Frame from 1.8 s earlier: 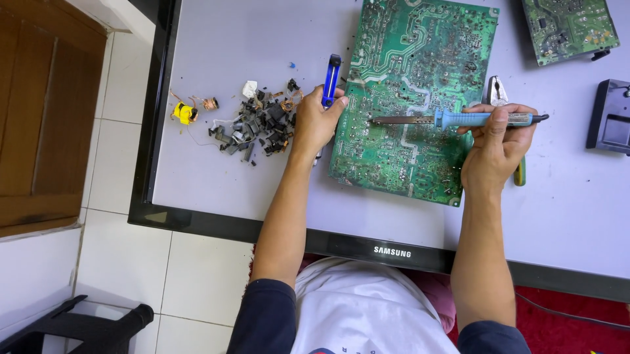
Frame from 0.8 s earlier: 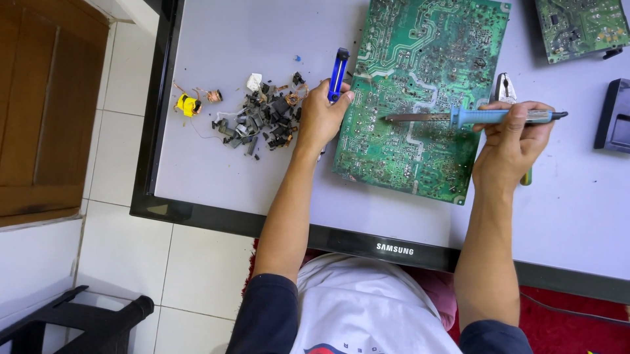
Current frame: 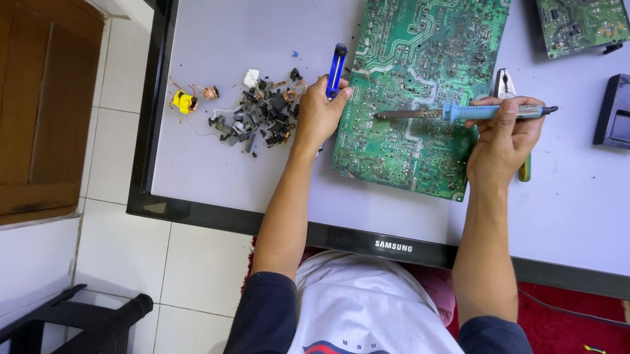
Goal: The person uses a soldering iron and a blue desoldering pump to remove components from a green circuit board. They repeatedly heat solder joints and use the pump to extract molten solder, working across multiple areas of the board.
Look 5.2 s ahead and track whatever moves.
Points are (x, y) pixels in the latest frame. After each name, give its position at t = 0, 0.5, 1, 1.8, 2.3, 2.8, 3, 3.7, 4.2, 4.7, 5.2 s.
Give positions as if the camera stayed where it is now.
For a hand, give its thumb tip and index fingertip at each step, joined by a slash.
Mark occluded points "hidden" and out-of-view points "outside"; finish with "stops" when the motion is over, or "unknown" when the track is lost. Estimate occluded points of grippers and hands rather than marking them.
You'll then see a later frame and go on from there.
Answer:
light blue soldering iron: (463, 113) (462, 113) (461, 115) (439, 113) (432, 101) (430, 97) (429, 98) (434, 100) (440, 100) (443, 85) (461, 98)
blue desoldering pump: (333, 87) (333, 86) (333, 87) (328, 81) (321, 84) (332, 88) (332, 86) (326, 74) (309, 72) (335, 83) (348, 86)
left hand: (349, 90)/(348, 90) (350, 91)/(349, 89) (349, 90)/(348, 89) (344, 85)/(343, 85) (315, 87)/(335, 94) (332, 77)/(344, 105) (332, 74)/(347, 101) (326, 68)/(345, 69) (296, 69)/(318, 63) (326, 79)/(347, 74) (339, 81)/(361, 78)
right hand: (514, 101)/(511, 105) (513, 102)/(512, 105) (510, 106)/(514, 108) (454, 107)/(472, 99) (437, 94)/(448, 86) (437, 89)/(448, 79) (438, 88)/(449, 80) (441, 90)/(454, 82) (455, 87)/(470, 79) (459, 65)/(473, 56) (501, 75)/(509, 82)

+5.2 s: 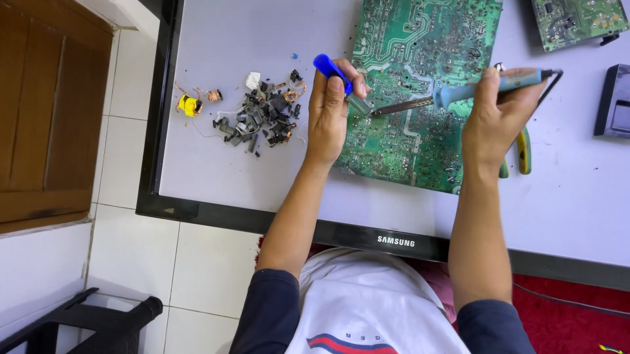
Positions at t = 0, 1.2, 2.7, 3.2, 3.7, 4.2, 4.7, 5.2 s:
blue desoldering pump: (345, 85) (310, 75) (320, 71) (323, 72) (323, 72) (324, 73) (304, 78) (339, 89)
left hand: (336, 80)/(357, 76) (329, 75)/(327, 66) (319, 68)/(338, 70) (322, 68)/(340, 71) (322, 68)/(341, 71) (323, 69)/(342, 70) (298, 72)/(313, 75) (333, 82)/(351, 86)
right hand: (495, 70)/(503, 76) (507, 69)/(513, 80) (511, 77)/(514, 82) (499, 78)/(505, 85) (497, 79)/(506, 82) (484, 66)/(497, 73) (494, 71)/(507, 75) (501, 77)/(505, 87)

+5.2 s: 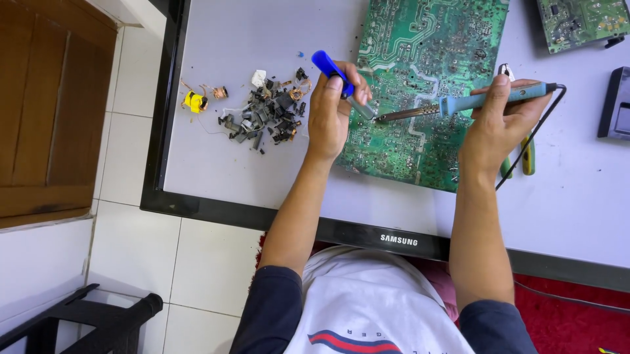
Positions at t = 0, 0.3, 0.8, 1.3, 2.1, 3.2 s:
light blue soldering iron: (464, 103) (475, 102) (474, 103) (462, 104) (445, 101) (447, 99)
blue desoldering pump: (346, 87) (351, 87) (364, 83) (316, 76) (329, 71) (350, 86)
left hand: (341, 80)/(358, 84) (349, 81)/(366, 86) (380, 92)/(383, 87) (305, 70)/(327, 74) (330, 66)/(347, 71) (345, 78)/(364, 83)
right hand: (507, 77)/(511, 87) (524, 78)/(524, 86) (522, 78)/(524, 85) (508, 77)/(508, 87) (464, 75)/(482, 79) (468, 73)/(484, 73)

